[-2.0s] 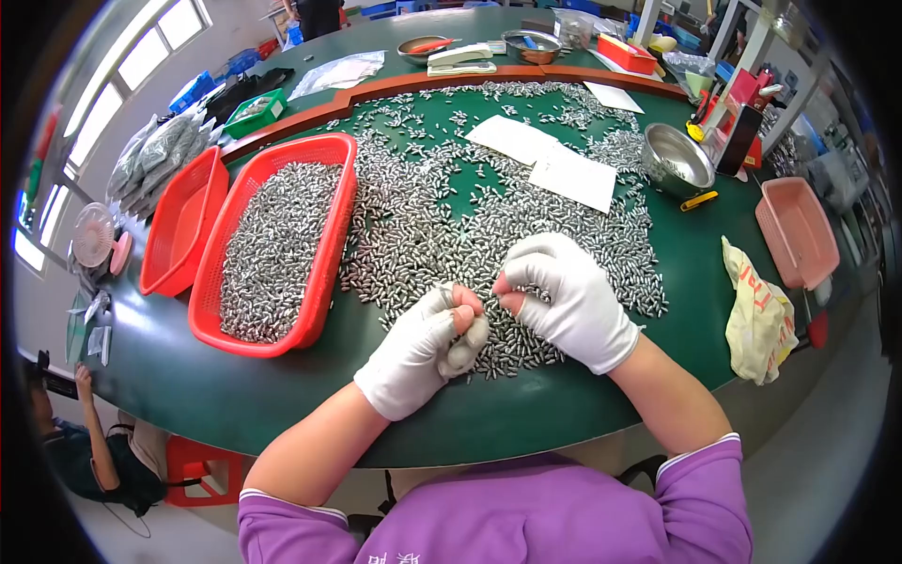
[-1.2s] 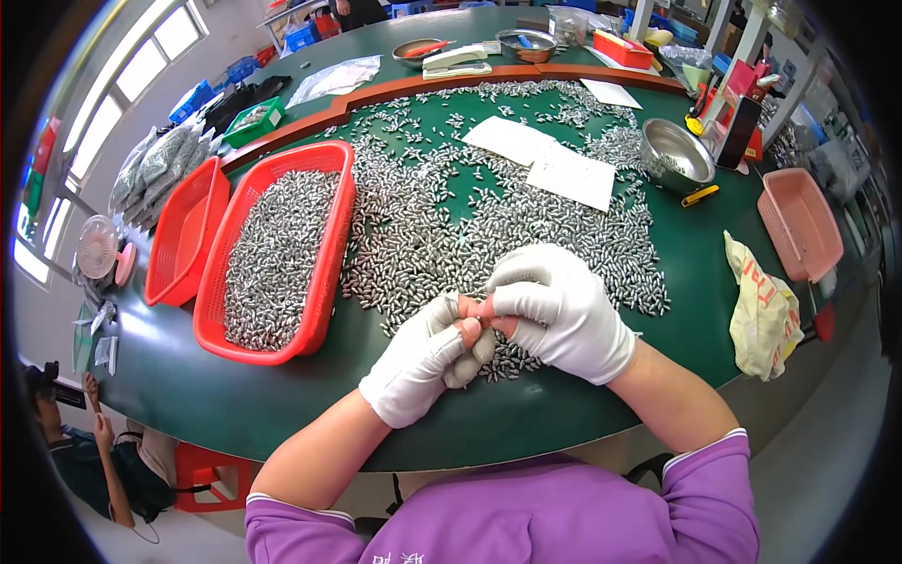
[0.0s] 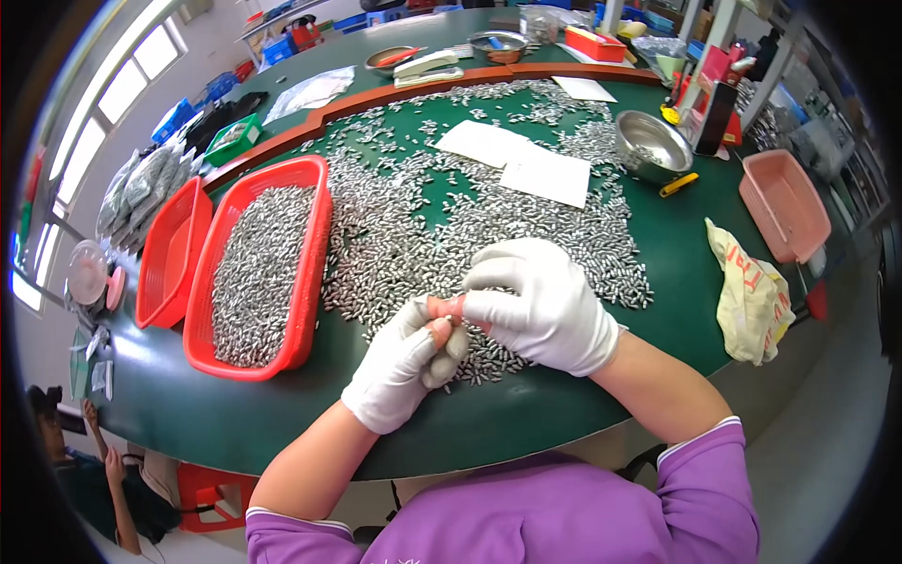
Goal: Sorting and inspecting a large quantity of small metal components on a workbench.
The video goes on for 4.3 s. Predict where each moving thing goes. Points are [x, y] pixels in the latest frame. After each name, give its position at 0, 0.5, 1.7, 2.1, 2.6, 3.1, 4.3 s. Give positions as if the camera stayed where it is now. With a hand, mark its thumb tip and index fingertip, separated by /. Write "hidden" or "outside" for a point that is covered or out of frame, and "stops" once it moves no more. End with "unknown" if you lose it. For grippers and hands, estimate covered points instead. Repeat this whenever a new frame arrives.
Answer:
yellow utility knife: [679, 183] [679, 183] [669, 393] [579, 439] [497, 427] stops
small silver metal component: [450, 319] hidden [460, 407] [470, 405] [470, 415] stops
left hand: [446, 318]/[455, 318] [400, 290]/[408, 295] [459, 414]/[452, 412] [463, 412]/[461, 407] [463, 421]/[456, 422] stops
right hand: [482, 319]/[469, 301] [693, 150]/[689, 143] [647, 428]/[640, 403] [584, 461]/[582, 416] [538, 474]/[512, 423] [534, 469]/[509, 417] [532, 471]/[506, 418]

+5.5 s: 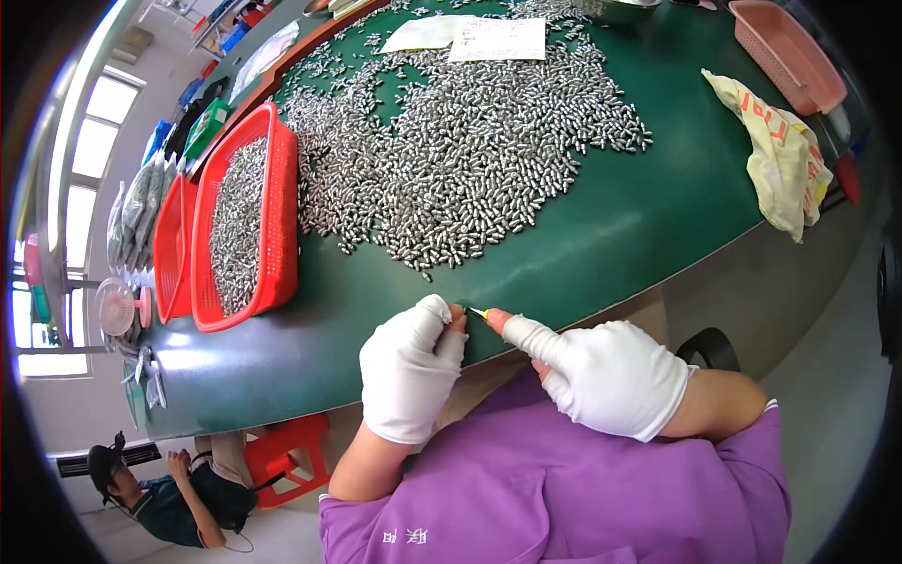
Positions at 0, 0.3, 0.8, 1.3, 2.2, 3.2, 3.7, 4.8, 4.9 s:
yellow utility knife: [486, 314] [504, 282] [601, 150] [659, 62] stops
small silver metal component: [464, 309] [434, 263] [374, 167] hidden hidden hidden hidden hidden hidden
left hand: [458, 322]/[450, 323] [457, 320]/[448, 316] [362, 160]/[376, 178] [390, 178]/[408, 193] [396, 180]/[427, 189] [397, 182]/[417, 186] [395, 184]/[419, 187] [402, 186]/[424, 183] [403, 187]/[425, 183]
right hand: [550, 366]/[500, 308] [567, 337]/[523, 274] [652, 78]/[640, 47] [421, 189]/[406, 164] [480, 158]/[480, 145] [429, 177]/[424, 162] [430, 183]/[421, 168] [433, 172]/[431, 160] [429, 173]/[426, 162]

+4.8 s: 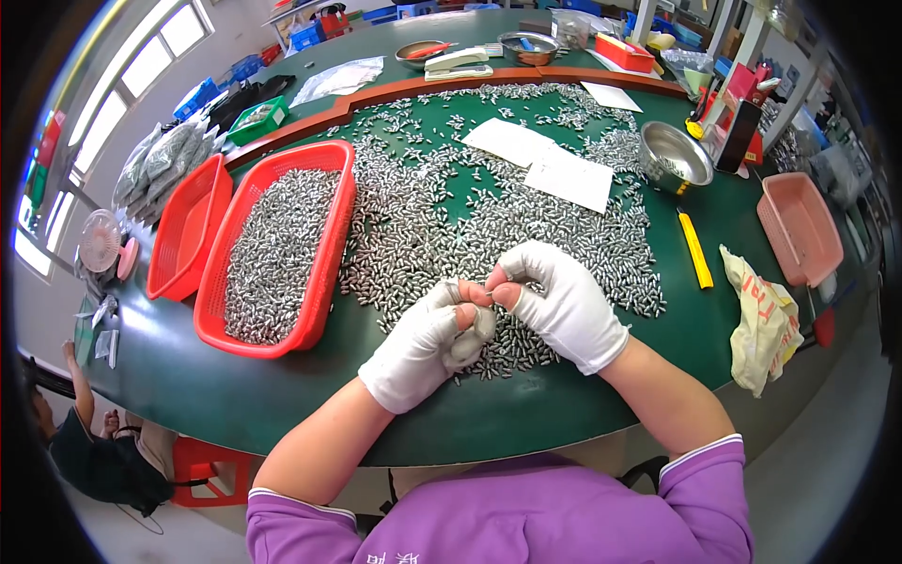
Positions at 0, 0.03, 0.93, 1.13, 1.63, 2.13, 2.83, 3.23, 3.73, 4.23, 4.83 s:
right hand: [496, 293]/[495, 280] [494, 294]/[491, 282] [491, 312]/[489, 294] [491, 310]/[487, 294] [510, 291]/[515, 283] [490, 309]/[481, 288] [511, 293]/[512, 284] [507, 294]/[511, 288] [503, 285]/[508, 275] [493, 300]/[493, 288] [507, 295]/[503, 284]

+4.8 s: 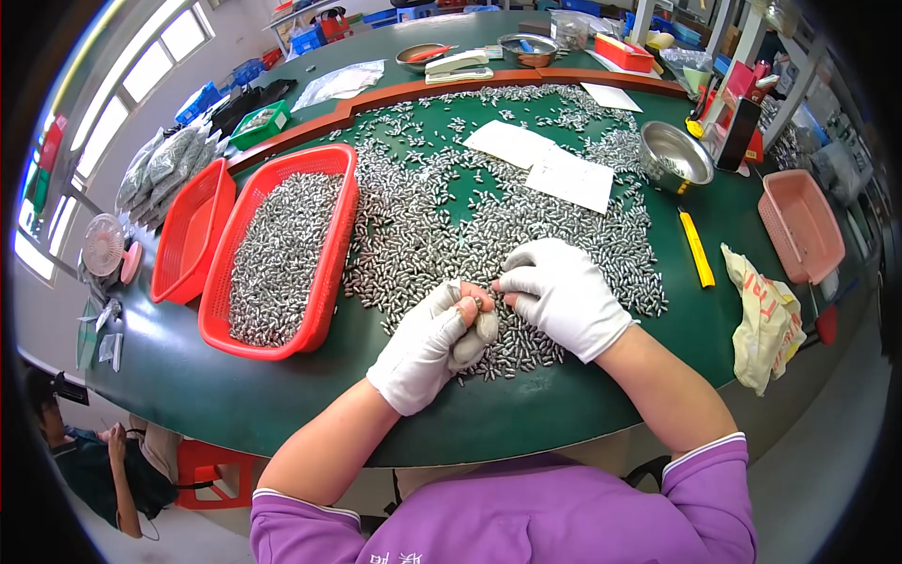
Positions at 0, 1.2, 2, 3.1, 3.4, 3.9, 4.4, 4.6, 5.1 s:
right hand: [509, 296]/[506, 285] [497, 308]/[498, 293] [499, 298]/[489, 278] [504, 296]/[508, 281] [491, 317]/[497, 293] [496, 307]/[493, 287] [497, 312]/[496, 295] [497, 313]/[499, 298] [498, 301]/[498, 291]

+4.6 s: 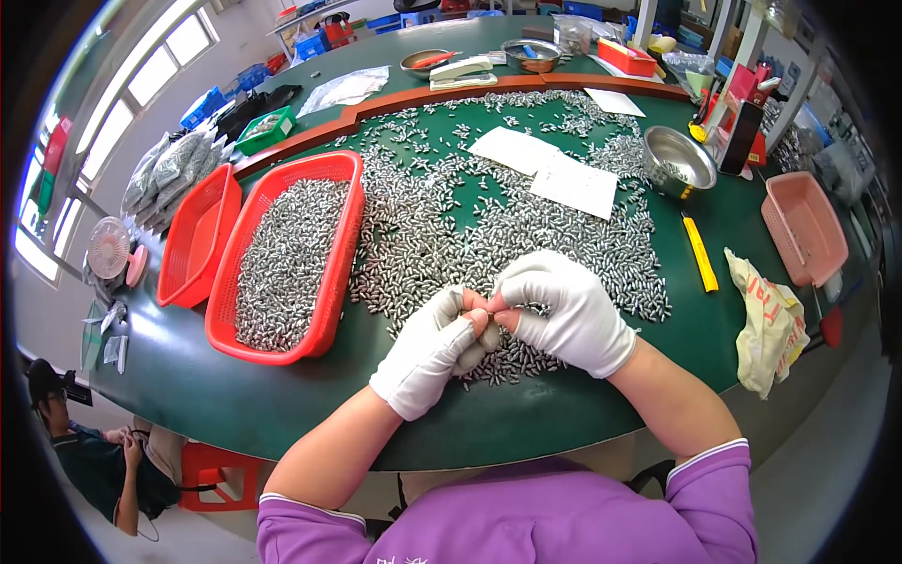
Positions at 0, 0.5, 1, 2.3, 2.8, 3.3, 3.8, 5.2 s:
yellow utility knife: [699, 252] [699, 252] [699, 252] [697, 237] [543, 454] [466, 433] [468, 432] [719, 221]
left hand: [484, 310]/[488, 314] [485, 315]/[489, 318] [463, 304]/[465, 307] [428, 413]/[427, 408] [422, 422]/[420, 414] [417, 419]/[413, 412] [428, 421]/[423, 417] [435, 328]/[438, 333]
right hand: [501, 319]/[503, 304] [502, 307]/[503, 297] [656, 154]/[650, 158] [700, 256]/[711, 255] [560, 477]/[552, 427] [512, 477]/[480, 433] [505, 477]/[483, 427] [725, 262]/[722, 220]

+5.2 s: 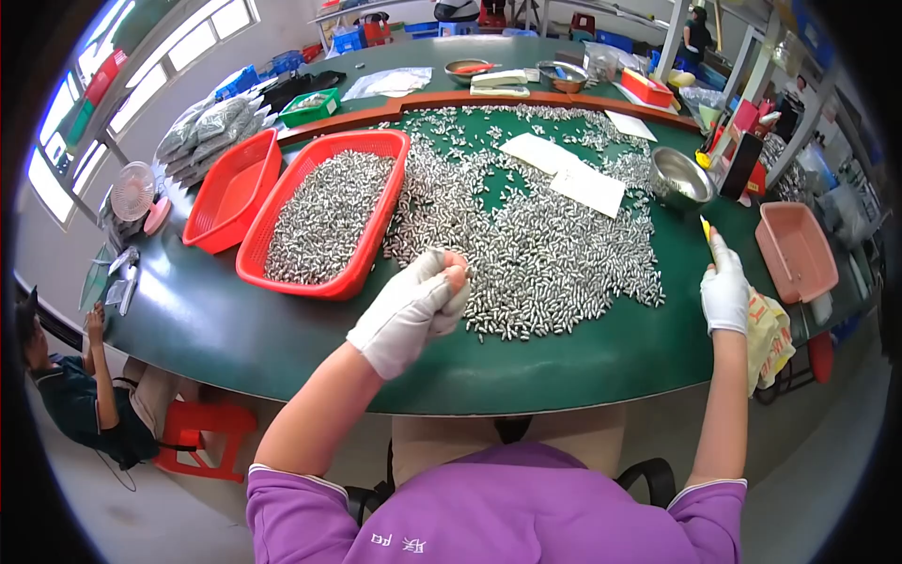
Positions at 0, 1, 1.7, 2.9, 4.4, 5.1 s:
yellow utility knife: [708, 231] [692, 249] stops
left hand: [461, 272]/[461, 280] [499, 277]/[501, 283] [500, 279]/[505, 288] [493, 271]/[501, 287] [464, 252]/[479, 259] [486, 265]/[491, 277]
right hand: [712, 269]/[710, 231] [507, 287]/[515, 270] [508, 291]/[515, 275] [505, 289]/[505, 271] [519, 283]/[521, 272] [512, 270]/[517, 258]

